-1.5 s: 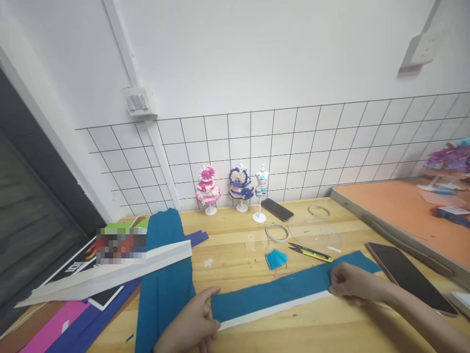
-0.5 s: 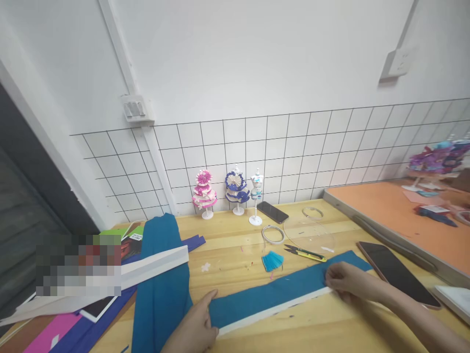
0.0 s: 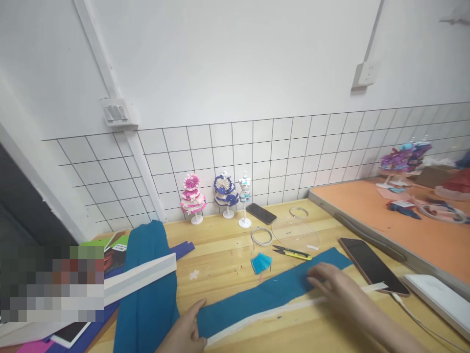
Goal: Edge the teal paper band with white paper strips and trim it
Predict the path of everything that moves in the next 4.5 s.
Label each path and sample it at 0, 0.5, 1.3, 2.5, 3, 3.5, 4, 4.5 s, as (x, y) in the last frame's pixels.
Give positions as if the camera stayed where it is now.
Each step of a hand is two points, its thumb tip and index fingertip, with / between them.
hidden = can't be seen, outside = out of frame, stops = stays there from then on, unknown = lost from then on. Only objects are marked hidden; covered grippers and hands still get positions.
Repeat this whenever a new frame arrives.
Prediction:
narrow white paper strip: (303, 304) (305, 304) (268, 318) (286, 328) (295, 321) (293, 319) (287, 305) (286, 304)
right hand: (308, 281)/(307, 284) (266, 312)/(266, 322) (271, 315)/(280, 329) (304, 325)/(309, 332) (313, 319)/(321, 331) (308, 317)/(309, 322) (301, 301)/(301, 308) (299, 300)/(303, 305)

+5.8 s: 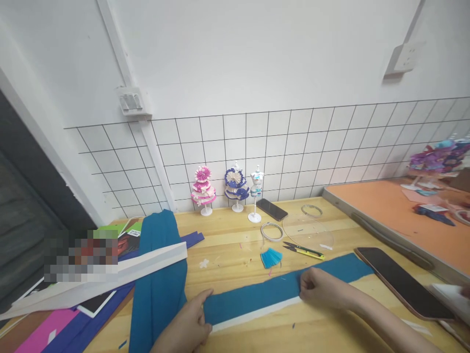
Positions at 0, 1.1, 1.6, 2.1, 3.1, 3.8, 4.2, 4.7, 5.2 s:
narrow white paper strip: (297, 300) (296, 301) (298, 302) (308, 297) (280, 308) (298, 304) stops
long teal paper band: (288, 286) (296, 292) (302, 289) (306, 286) (304, 292) (300, 289) (303, 296) stops
left hand: (205, 332)/(212, 292) (260, 321)/(262, 296) (278, 326)/(278, 304) (301, 348)/(280, 305) outside/(258, 309) (204, 324)/(203, 320) unknown
right hand: (311, 296)/(313, 300) (310, 296)/(310, 298) (310, 295)/(312, 299) (327, 294)/(325, 294) unknown

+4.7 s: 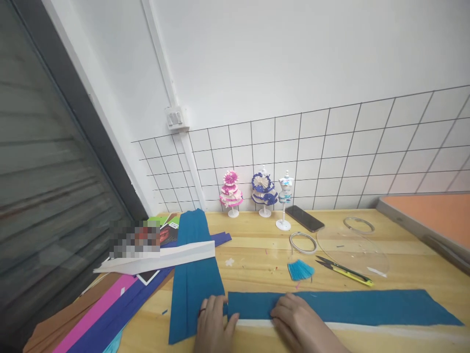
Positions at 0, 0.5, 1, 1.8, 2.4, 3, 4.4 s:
narrow white paper strip: (330, 326) (326, 326) (328, 326) (328, 329) (326, 339) (325, 339) (330, 341)
left hand: (231, 311)/(230, 307) (228, 313)/(230, 318) (233, 318)/(232, 318) (239, 306)/(233, 323) (234, 309)/(234, 324) (234, 314)/(235, 324) (232, 312)/(228, 325)
right hand: (276, 317)/(275, 328) (250, 320)/(247, 327) (245, 319)/(242, 325) (242, 332)/(246, 342) (244, 320)/(244, 335) (240, 319)/(241, 332) (255, 329)/(257, 342)

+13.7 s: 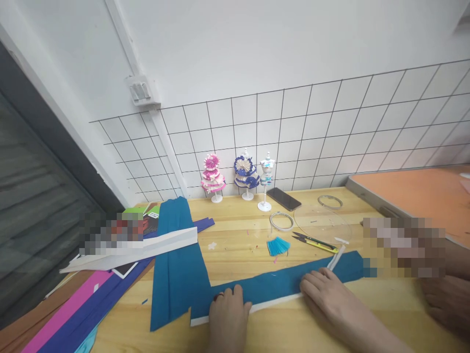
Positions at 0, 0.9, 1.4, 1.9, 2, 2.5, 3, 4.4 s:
left hand: (244, 305)/(241, 300) (261, 302)/(257, 302) (263, 305)/(258, 302) (264, 307)/(259, 302) (264, 308)/(258, 303) (255, 309)/(255, 307) (219, 325)/(220, 323) (201, 307)/(203, 308)
right hand: (307, 292)/(311, 306) (326, 290)/(330, 306) (327, 301)/(310, 292) (305, 296)/(311, 313) (307, 300)/(311, 313) (306, 298)/(312, 311) (304, 294)/(314, 306) (310, 297)/(317, 306)

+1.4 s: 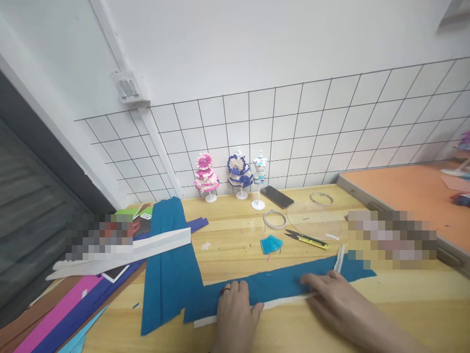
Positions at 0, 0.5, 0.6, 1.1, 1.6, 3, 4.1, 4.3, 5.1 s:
left hand: (255, 304)/(251, 300) (256, 306)/(251, 301) (256, 307)/(251, 301) (247, 309)/(247, 306) (211, 326)/(212, 324) (194, 309)/(196, 310) (189, 322)/(192, 313) (188, 326)/(192, 312) (188, 320)/(190, 315)
right hand: (317, 297)/(302, 289) (296, 293)/(302, 310) (298, 296)/(301, 310) (297, 295)/(303, 308) (295, 291)/(305, 303) (301, 294)/(308, 302) (303, 295)/(310, 301) (304, 294)/(311, 301) (305, 290)/(315, 302)

